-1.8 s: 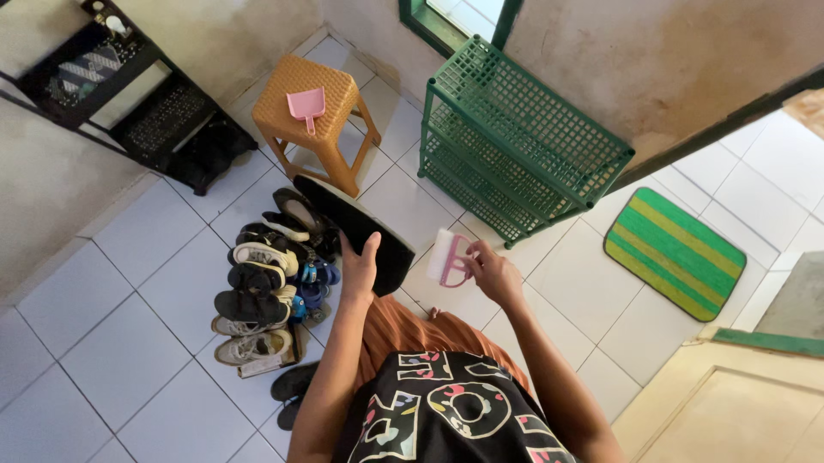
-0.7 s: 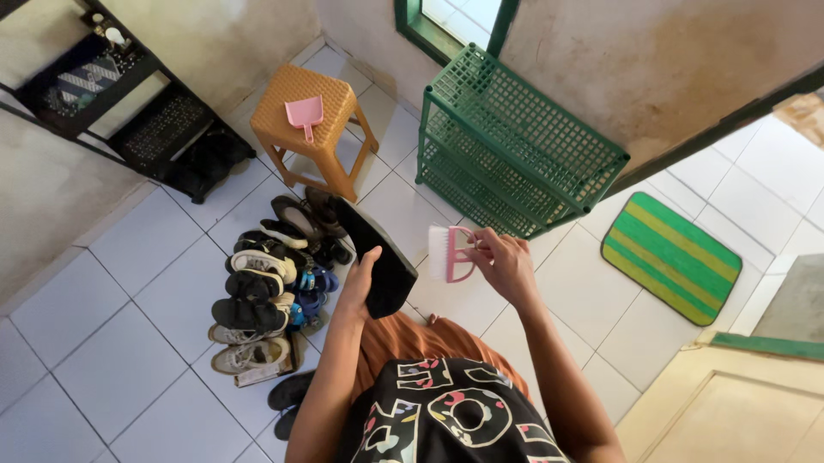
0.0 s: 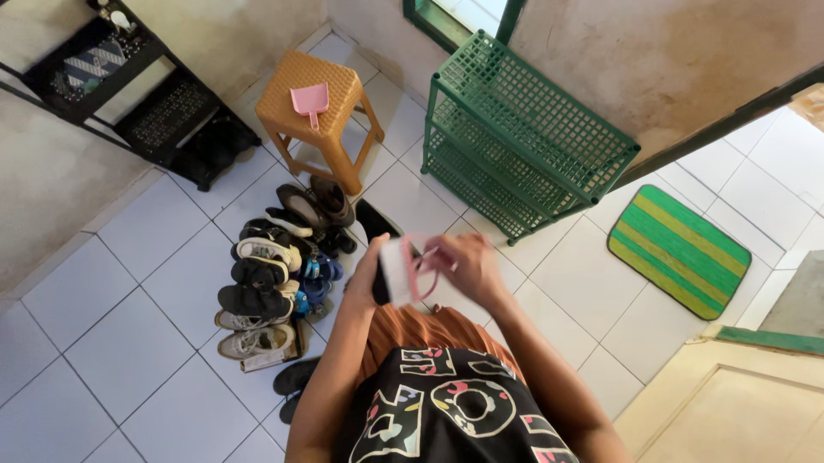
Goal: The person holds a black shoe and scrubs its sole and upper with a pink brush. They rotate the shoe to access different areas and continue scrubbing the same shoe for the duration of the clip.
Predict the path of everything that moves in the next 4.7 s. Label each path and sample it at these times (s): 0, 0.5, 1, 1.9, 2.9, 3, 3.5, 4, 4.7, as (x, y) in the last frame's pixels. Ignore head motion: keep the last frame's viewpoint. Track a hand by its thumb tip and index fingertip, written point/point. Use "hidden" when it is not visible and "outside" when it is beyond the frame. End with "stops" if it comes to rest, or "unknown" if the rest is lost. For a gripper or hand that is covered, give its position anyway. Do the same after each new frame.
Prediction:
black flat shoe: (381, 239) (359, 213) (347, 213) (351, 217) (356, 218) (352, 218) (359, 214) (353, 220) (348, 222)
pink hand brush with white bristles: (408, 270) (407, 258) (409, 258) (422, 263) (420, 270) (432, 253) (424, 259) (427, 258) (440, 262)
left hand: (383, 235)/(400, 248) (376, 221)/(362, 211) (377, 223)/(345, 216) (384, 219)/(344, 212) (388, 219)/(351, 214) (387, 220)/(348, 213) (391, 220)/(342, 216) (388, 219)/(348, 217) (383, 218)/(342, 214)
right hand: (428, 259)/(434, 249) (426, 255)/(439, 247) (432, 255)/(443, 252) (445, 245)/(451, 243) (440, 258)/(445, 251) (439, 251)/(449, 245) (441, 256)/(448, 247) (440, 251)/(448, 247) (454, 256)/(460, 253)

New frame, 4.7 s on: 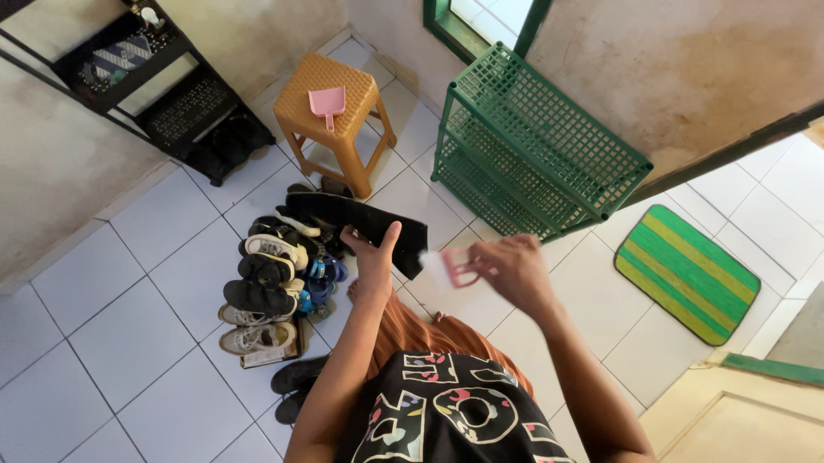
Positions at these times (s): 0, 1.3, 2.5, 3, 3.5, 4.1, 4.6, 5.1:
black flat shoe: (362, 223) (363, 222) (382, 227) (394, 237) (423, 242) (443, 252) (447, 254) (431, 261)
pink hand brush with white bristles: (451, 268) (429, 305) (479, 243) (458, 238) (421, 226) (439, 225) (446, 223) (432, 246)
left hand: (396, 221)/(356, 215) (374, 229)/(348, 223) (381, 231)/(360, 222) (394, 247)/(376, 225) (428, 260)/(401, 225) (448, 271)/(426, 230) (451, 273)/(427, 235) (436, 280)/(414, 237)
right hand: (465, 262)/(471, 260) (452, 299)/(428, 299) (492, 250)/(495, 245) (485, 257)/(480, 249) (448, 251)/(431, 225) (460, 246)/(447, 218) (463, 250)/(451, 225) (453, 270)/(439, 247)

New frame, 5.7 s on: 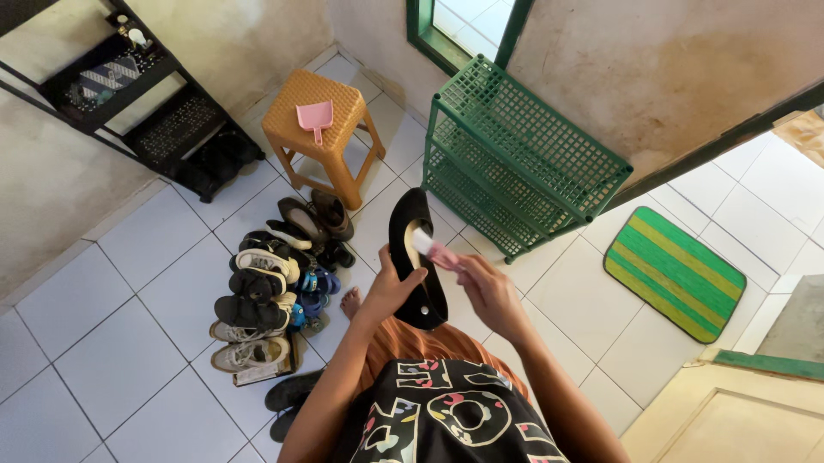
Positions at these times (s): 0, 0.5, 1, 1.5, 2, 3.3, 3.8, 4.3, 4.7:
black flat shoe: (417, 258) (424, 263) (415, 258) (409, 250) (420, 245) (414, 253) (405, 239) (394, 230) (399, 227)
pink hand brush with white bristles: (435, 251) (427, 244) (424, 258) (448, 239) (444, 249) (415, 293) (410, 283) (414, 271) (410, 268)
left hand: (423, 271)/(395, 245) (432, 274)/(404, 242) (427, 275)/(400, 234) (417, 277)/(396, 227) (423, 278)/(406, 225) (382, 238)/(403, 226) (372, 232)/(385, 216) (371, 239)/(379, 216) (376, 248)/(376, 218)
right hand: (461, 275)/(447, 256) (457, 274)/(443, 256) (458, 274)/(449, 261) (477, 260)/(477, 247) (465, 260)/(468, 260) (443, 286)/(446, 287) (433, 292)/(439, 289) (430, 285)/(437, 280) (434, 281)/(434, 274)

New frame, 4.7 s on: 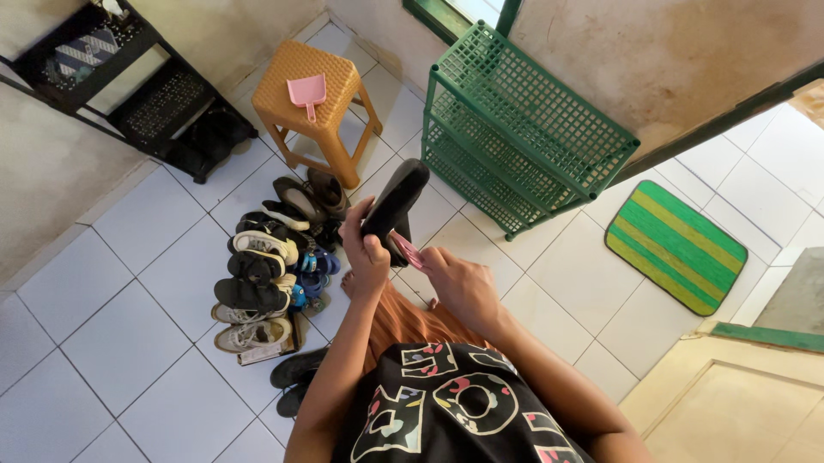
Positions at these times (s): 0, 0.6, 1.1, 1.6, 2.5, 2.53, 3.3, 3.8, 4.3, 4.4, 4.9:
black flat shoe: (394, 208) (381, 208) (380, 209) (398, 204) (385, 192) (383, 191) (376, 194) (373, 200) (384, 202) (392, 204) (401, 212)
pink hand brush with white bristles: (407, 251) (414, 228) (418, 242) (408, 239) (425, 247) (430, 241) (436, 242) (426, 238) (411, 234) (403, 231) (416, 257)
left hand: (371, 231)/(370, 199) (352, 239)/(359, 206) (341, 228)/(362, 189) (352, 220)/(371, 183) (343, 198)/(367, 184) (343, 198)/(366, 184) (332, 198)/(358, 187) (325, 204)/(358, 192) (335, 196)/(371, 191) (341, 196)/(372, 195) (353, 202)/(379, 200)
right hand: (432, 264)/(431, 256) (436, 256)/(435, 246) (440, 257)/(442, 250) (429, 255)/(436, 251) (442, 259)/(441, 253) (441, 257)/(442, 252) (457, 253)/(459, 251) (444, 253)/(448, 249) (444, 249)/(441, 244) (433, 246)/(428, 240) (437, 262)/(436, 258)

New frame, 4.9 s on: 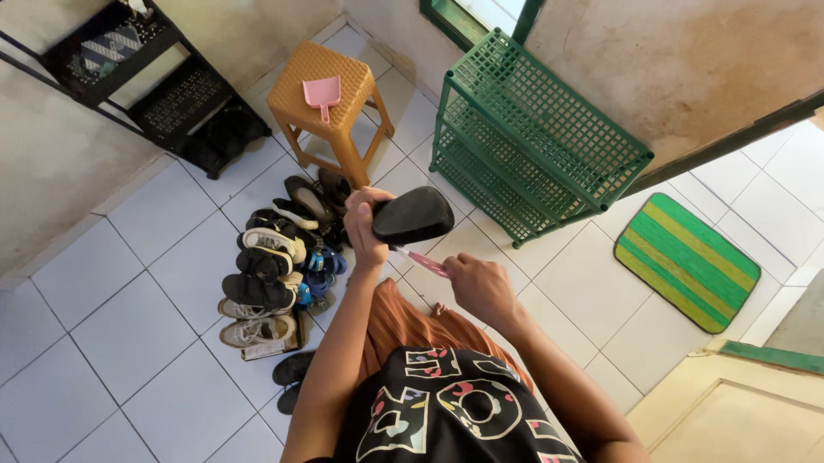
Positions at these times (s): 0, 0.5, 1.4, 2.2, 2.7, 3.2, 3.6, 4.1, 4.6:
black flat shoe: (411, 216) (420, 216) (411, 218) (417, 222) (439, 231) (416, 218) (384, 211) (400, 215) (417, 213)
pink hand brush with white bristles: (424, 261) (424, 249) (431, 254) (425, 255) (418, 264) (427, 256) (449, 265) (433, 267) (412, 256)
left hand: (364, 204)/(389, 203) (370, 206)/(396, 204) (367, 207)/(391, 208) (370, 210)/(395, 213) (382, 213)/(405, 216) (370, 209)/(395, 210) (343, 198)/(371, 198) (354, 205)/(378, 206) (366, 201)/(389, 203)
right hand: (445, 267)/(443, 264) (445, 259)/(439, 254) (463, 264)/(460, 261) (450, 270)/(445, 268) (445, 275)/(443, 271) (447, 269)/(442, 268) (477, 275)/(475, 268) (456, 272)/(452, 268) (439, 269)/(436, 262)

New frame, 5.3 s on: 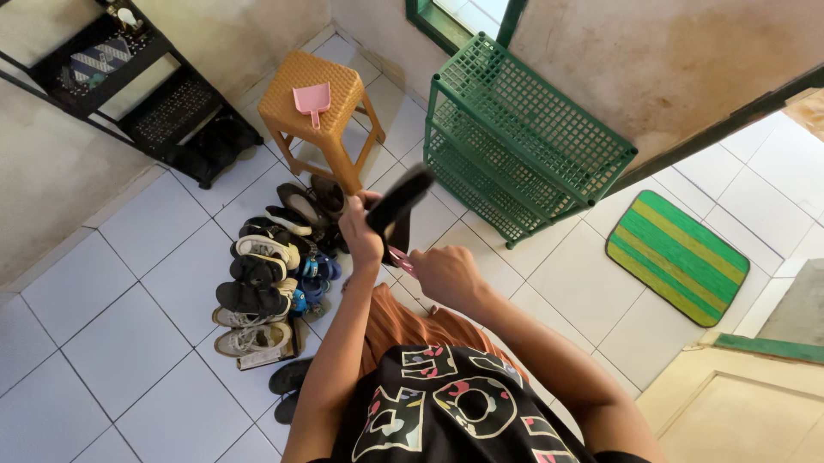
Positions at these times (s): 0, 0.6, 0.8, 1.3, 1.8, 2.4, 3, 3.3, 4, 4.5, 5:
black flat shoe: (398, 211) (401, 215) (387, 219) (397, 223) (386, 227) (377, 222) (383, 219) (379, 224) (425, 233) (407, 227) (392, 226)
pink hand brush with white bristles: (402, 261) (414, 262) (433, 246) (407, 269) (441, 244) (427, 246) (419, 258) (410, 266) (413, 275) (424, 253) (425, 253)
left hand: (354, 203)/(372, 202) (364, 204)/(379, 211) (354, 207)/(370, 214) (361, 214)/(375, 221) (353, 213)/(369, 219) (343, 209)/(365, 210) (344, 203)/(369, 211) (338, 212)/(363, 216) (379, 213)/(398, 225) (364, 209)/(388, 221) (353, 206)/(378, 217)
right hand: (426, 273)/(426, 268) (436, 268)/(437, 271) (451, 262)/(451, 262) (433, 267)/(441, 268) (454, 255)/(459, 258) (450, 258)/(461, 255) (441, 272)/(447, 269) (431, 273)/(439, 271) (428, 273)/(423, 268) (440, 273)/(438, 264) (455, 267)/(454, 263)

